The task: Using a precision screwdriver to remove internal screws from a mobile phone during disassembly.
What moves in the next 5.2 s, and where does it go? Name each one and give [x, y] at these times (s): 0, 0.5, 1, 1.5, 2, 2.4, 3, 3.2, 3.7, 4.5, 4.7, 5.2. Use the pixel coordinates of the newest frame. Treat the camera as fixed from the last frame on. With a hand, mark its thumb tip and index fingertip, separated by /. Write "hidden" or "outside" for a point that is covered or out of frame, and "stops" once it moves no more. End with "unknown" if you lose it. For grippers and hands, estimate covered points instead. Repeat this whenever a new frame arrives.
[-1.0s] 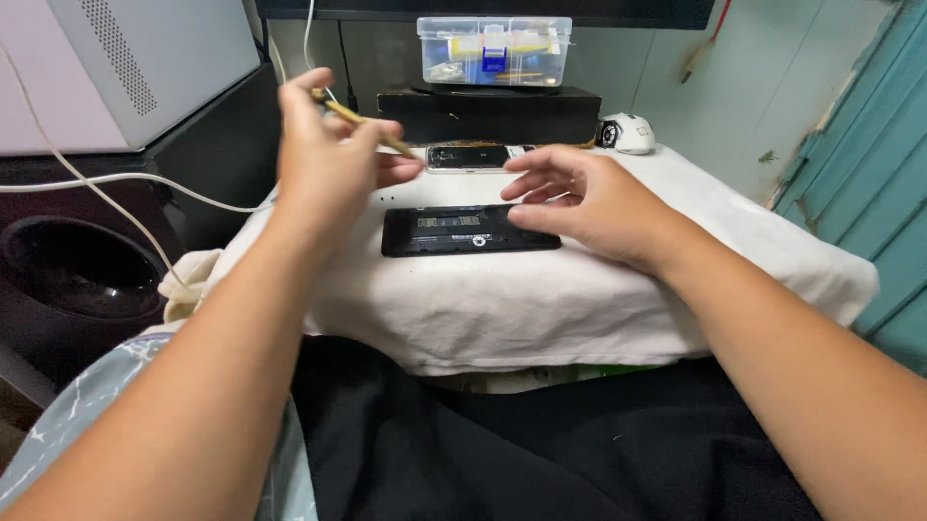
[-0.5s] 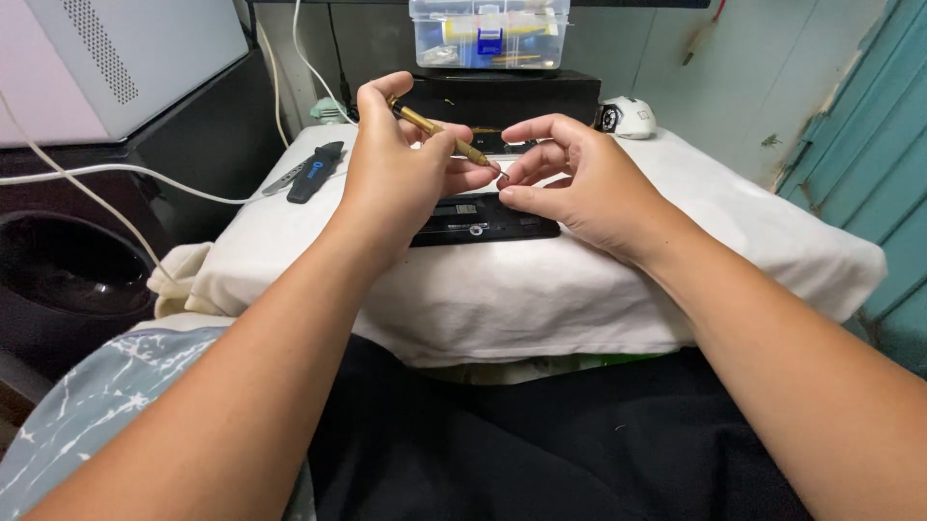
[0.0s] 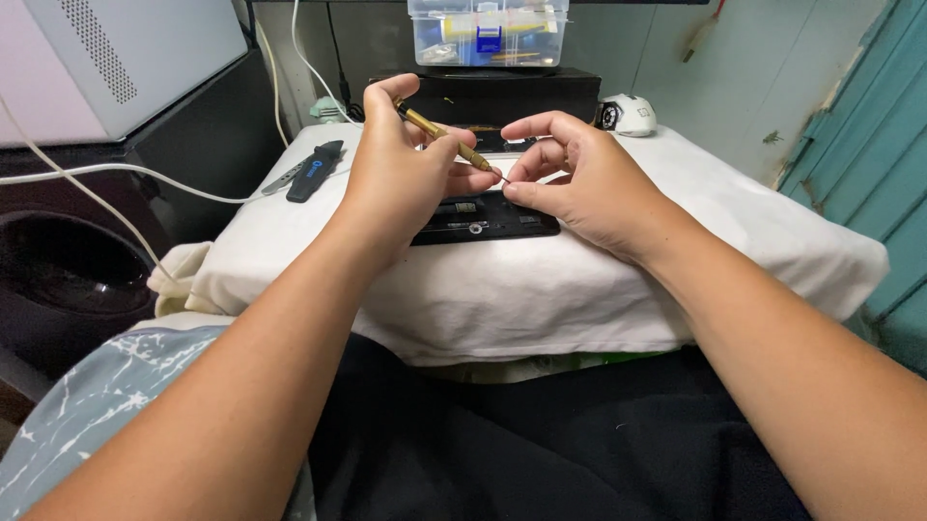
gold precision screwdriver: [448, 139] [458, 130] [456, 125] [476, 134] [497, 135] [500, 134] [465, 120] [436, 116] [423, 136] [472, 145] [473, 146] [510, 141]
left hand: [451, 134]/[418, 89] [465, 132]/[435, 69] [464, 127]/[432, 47] [487, 141]/[483, 62] [517, 152]/[516, 64] [508, 150]/[525, 62] [470, 123]/[452, 42] [442, 109]/[412, 40] [422, 125]/[398, 71] [479, 138]/[460, 74] [478, 139]/[464, 76] [526, 147]/[542, 70]
right hand: [507, 192]/[503, 139] [507, 196]/[503, 145] [510, 192]/[498, 142] [506, 201]/[492, 152] [493, 210]/[489, 185] [495, 207]/[482, 193] [495, 199]/[497, 209] [494, 216]/[485, 189] [521, 189]/[497, 178] [504, 198]/[495, 177] [503, 198]/[496, 177] [508, 200]/[497, 188]

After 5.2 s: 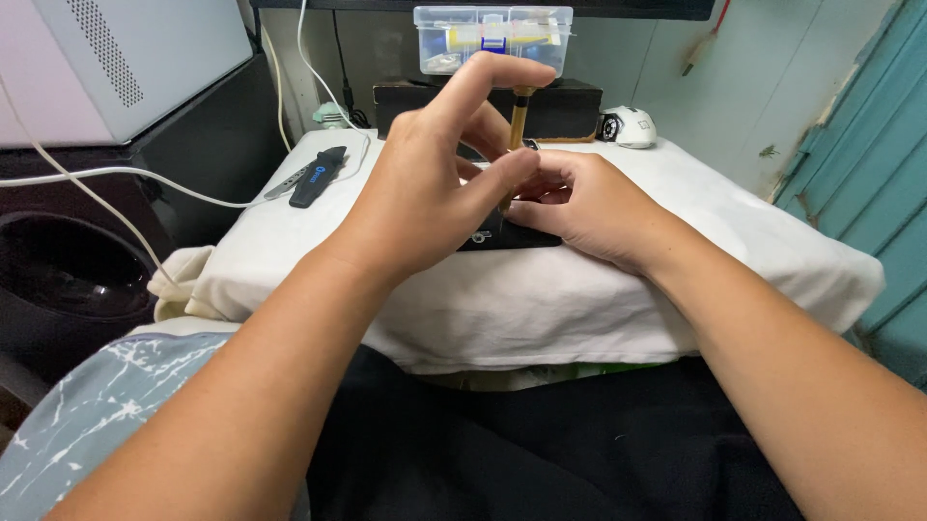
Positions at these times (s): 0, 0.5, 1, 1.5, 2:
gold precision screwdriver: [513, 153] [505, 152] [500, 153] [507, 153] [346, 132]
left hand: [529, 160]/[547, 84] [521, 151]/[537, 80] [511, 153]/[523, 76] [519, 165]/[538, 82] [342, 130]/[317, 77]
right hand: [509, 210]/[498, 199] [507, 209]/[498, 196] [503, 210]/[498, 193] [505, 211]/[494, 196] [521, 194]/[506, 182]

